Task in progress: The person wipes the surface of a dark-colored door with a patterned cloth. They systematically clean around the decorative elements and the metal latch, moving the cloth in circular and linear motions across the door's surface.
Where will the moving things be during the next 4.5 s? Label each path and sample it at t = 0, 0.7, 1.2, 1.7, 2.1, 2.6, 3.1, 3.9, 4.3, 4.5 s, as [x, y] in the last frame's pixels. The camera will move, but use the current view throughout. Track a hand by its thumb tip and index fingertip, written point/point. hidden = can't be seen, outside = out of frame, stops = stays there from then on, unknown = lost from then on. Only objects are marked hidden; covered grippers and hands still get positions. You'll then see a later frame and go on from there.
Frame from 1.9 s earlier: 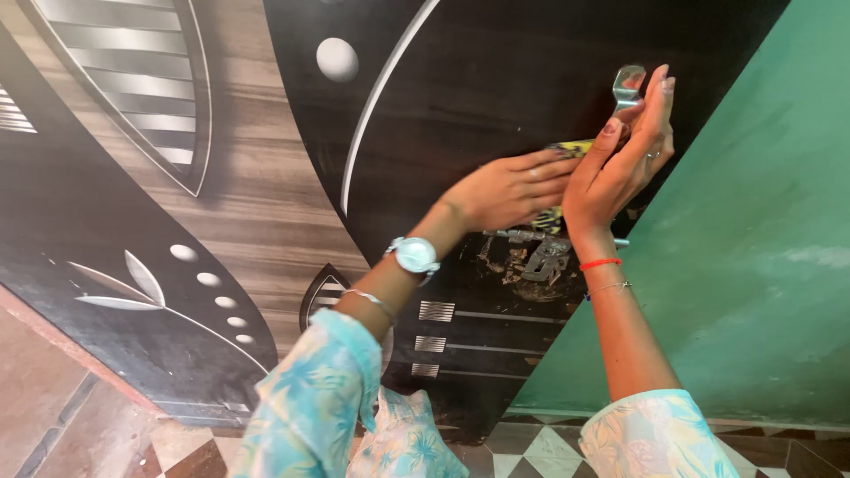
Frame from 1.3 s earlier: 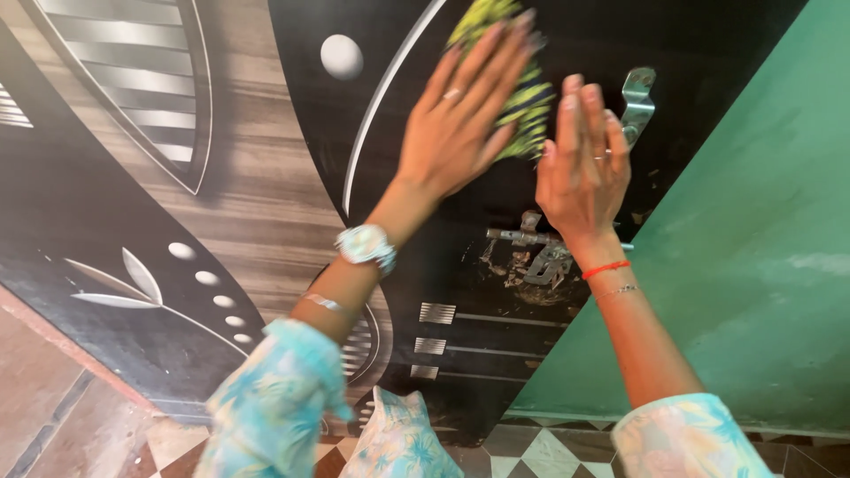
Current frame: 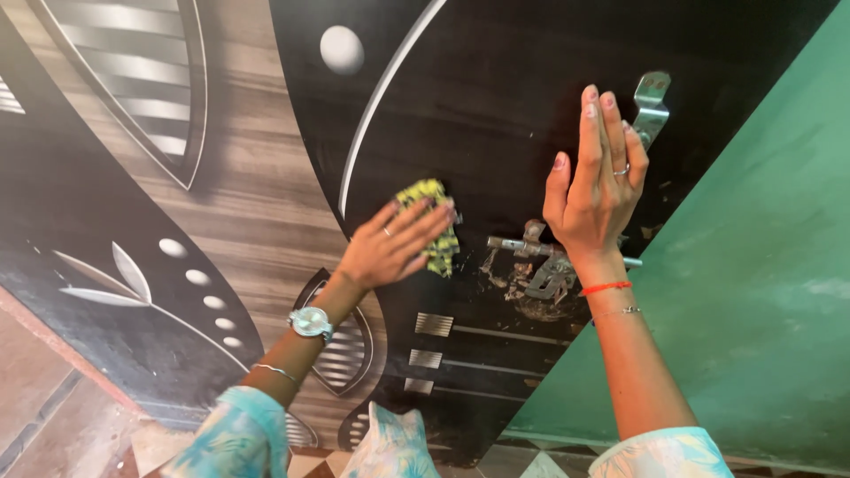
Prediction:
yellow and black patterned cloth: [428, 226] [407, 205] [371, 181] [451, 49] [477, 118] [445, 99] [367, 8] [488, 9] [478, 124] [582, 52]
left hand: [435, 249]/[455, 211] [410, 234]/[429, 190] [390, 205]/[380, 156] [465, 87]/[457, 10] [487, 160]/[501, 97] [461, 141]/[440, 87] [404, 134]/[344, 101] [419, 143]/[365, 100] [424, 146]/[386, 98] [425, 141]/[388, 91]
right hand: [567, 150]/[590, 104] [562, 150]/[582, 102] [564, 152]/[583, 106] [567, 156]/[584, 111] [567, 155]/[586, 109] [440, 135]/[436, 89] [342, 51]/outside [423, 24]/outside [451, 143]/[424, 97] [522, 26]/outside

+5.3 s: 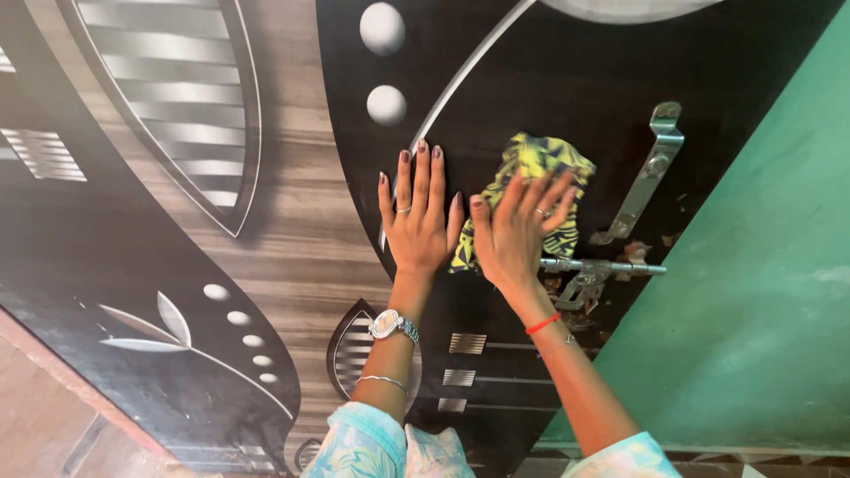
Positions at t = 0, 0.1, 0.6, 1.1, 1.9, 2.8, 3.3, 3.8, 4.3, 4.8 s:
yellow and black patterned cloth: [531, 197] [531, 187] [500, 133] [426, 57] [589, 89] [690, 118] [663, 162] [653, 186] [630, 216] [620, 177]
left hand: [456, 193]/[434, 151] [455, 194]/[435, 152] [449, 202]/[413, 162] [439, 200]/[400, 164] [441, 197]/[416, 156] [442, 190]/[416, 152] [438, 189]/[413, 151] stops
right hand: [485, 189]/[546, 159] [475, 186]/[527, 151] [451, 174]/[449, 134] [379, 111]/[367, 47] [504, 113]/[526, 39] [637, 167]/[681, 122] [643, 161]/[680, 126] [644, 188]/[653, 176] [628, 214]/[639, 200] [615, 176]/[627, 186]

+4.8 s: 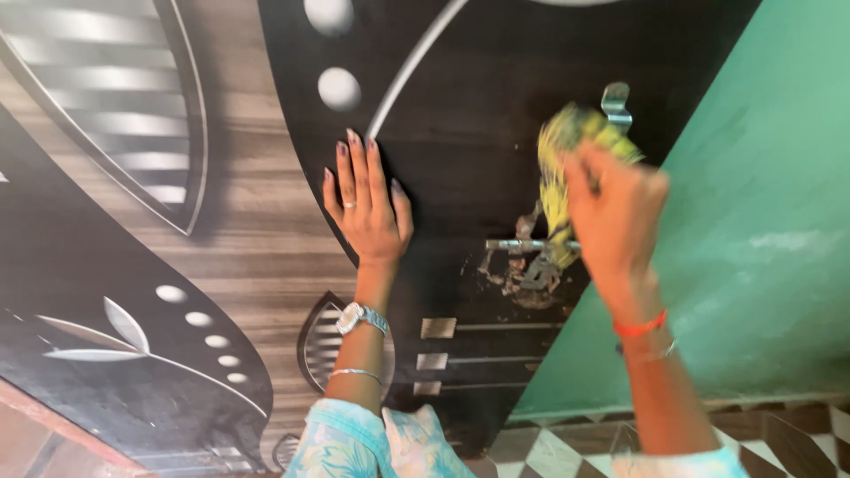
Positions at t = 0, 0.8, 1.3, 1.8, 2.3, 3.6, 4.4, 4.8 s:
yellow and black patterned cloth: [574, 159] [531, 34] [384, 32] [336, 178] [516, 48] [483, 188] [481, 176] [469, 101]
left hand: [389, 181]/[367, 141] [388, 191]/[364, 154] [392, 202]/[351, 171] [402, 216]/[371, 183] [389, 217]/[363, 180] [489, 228]/[529, 206] [476, 207]/[534, 198] [496, 129]/[520, 68]
right hand: [569, 158]/[581, 167] [487, 64]/[495, 13] [389, 105]/[336, 55] [355, 204]/[308, 195] [458, 64]/outside [608, 129]/[605, 84] [590, 137]/[607, 91] [538, 151]/[532, 122]

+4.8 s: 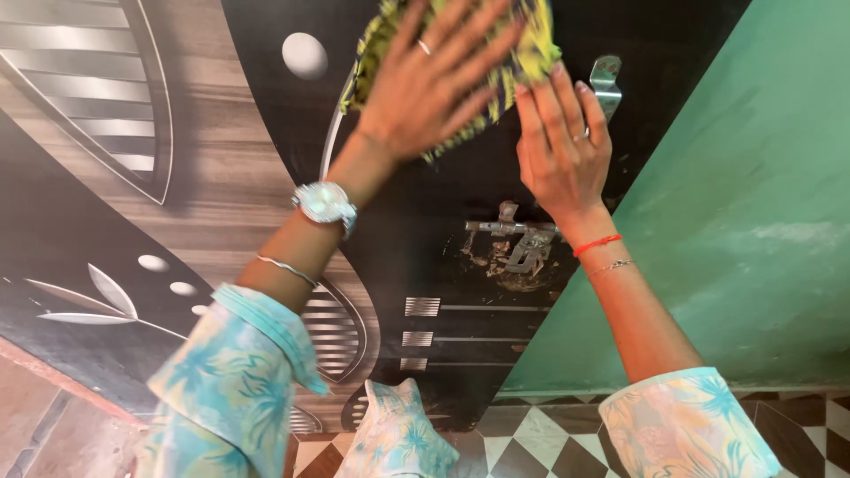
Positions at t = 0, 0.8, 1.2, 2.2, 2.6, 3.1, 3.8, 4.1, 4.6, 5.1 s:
yellow and black patterned cloth: [458, 64] [551, 34] [593, 82] [619, 76] [581, 99] [572, 128] [544, 135] [614, 100] [581, 141] [582, 137]
left hand: [488, 95]/[513, 27] [594, 49]/outside [595, 98]/[628, 52] [586, 122]/[587, 80] [591, 116]/[580, 114] [562, 151]/[573, 115] [551, 134]/[552, 125] [630, 63]/[603, 86] [599, 112]/[586, 88] [606, 105]/[593, 102]
right hand: [532, 121]/[526, 88] [600, 115]/[630, 76] [583, 124]/[629, 93] [604, 123]/[634, 91] [611, 120]/[636, 84] [610, 123]/[633, 85] [604, 122]/[631, 85] [559, 121]/[630, 94] [571, 115]/[627, 92] [583, 112]/[627, 91]

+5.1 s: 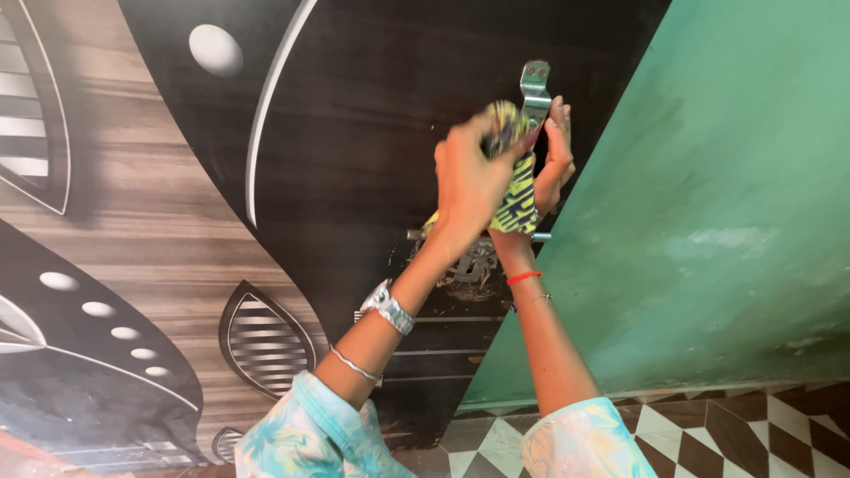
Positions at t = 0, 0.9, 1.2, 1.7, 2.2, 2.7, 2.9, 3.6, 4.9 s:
yellow and black patterned cloth: [507, 162] [511, 147] [518, 150] [516, 162] [487, 197] [519, 129] [516, 131] [495, 162] [506, 136]
left hand: [526, 130]/[516, 128] [526, 121]/[521, 119] [526, 122]/[523, 120] [531, 133]/[521, 132] [504, 182]/[490, 179] [537, 102]/[523, 108] [534, 100]/[516, 111] [513, 151]/[500, 151] [524, 109]/[514, 121]
right hand: [507, 138]/[545, 117] [499, 138]/[542, 121] [501, 139]/[542, 126] [520, 143]/[551, 125] [544, 153]/[563, 122] [504, 147]/[557, 126] [505, 147]/[557, 126] [538, 155]/[555, 123] [530, 154]/[558, 124]

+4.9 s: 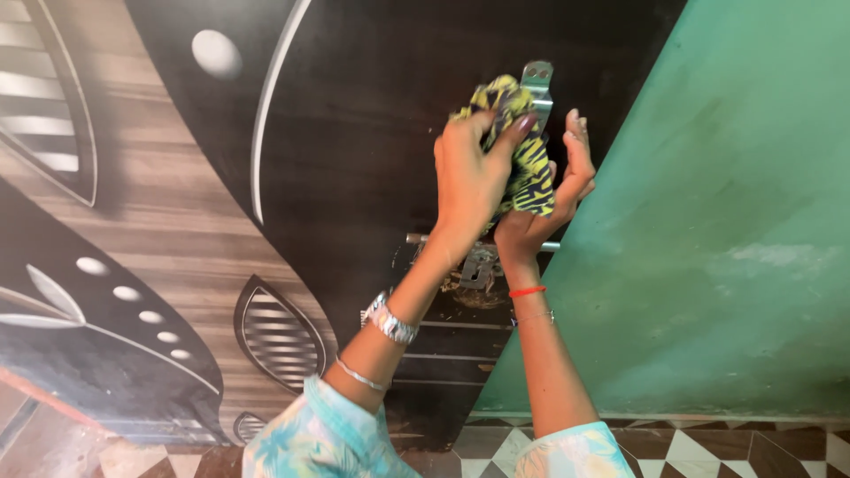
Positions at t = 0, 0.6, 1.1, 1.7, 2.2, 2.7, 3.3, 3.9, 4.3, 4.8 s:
yellow and black patterned cloth: [513, 139] [520, 145] [520, 148] [436, 6] [421, 146] outside [461, 128] [548, 99] [524, 147] [470, 148]
left hand: [531, 112]/[522, 124] [536, 126]/[531, 127] [535, 147]/[519, 138] outside [473, 191]/[497, 131] [556, 33]/outside [506, 148]/[530, 106] [584, 117]/[614, 86] [547, 166]/[574, 137] [474, 103]/[502, 75]
right hand: [536, 158]/[568, 129] [514, 152]/[563, 133] [525, 153]/[560, 133] [550, 166]/[574, 135] [538, 166]/[563, 133] [537, 164]/[565, 133] [541, 170]/[565, 139] [550, 166]/[581, 132] [525, 182]/[554, 154] [441, 168]/[463, 129]

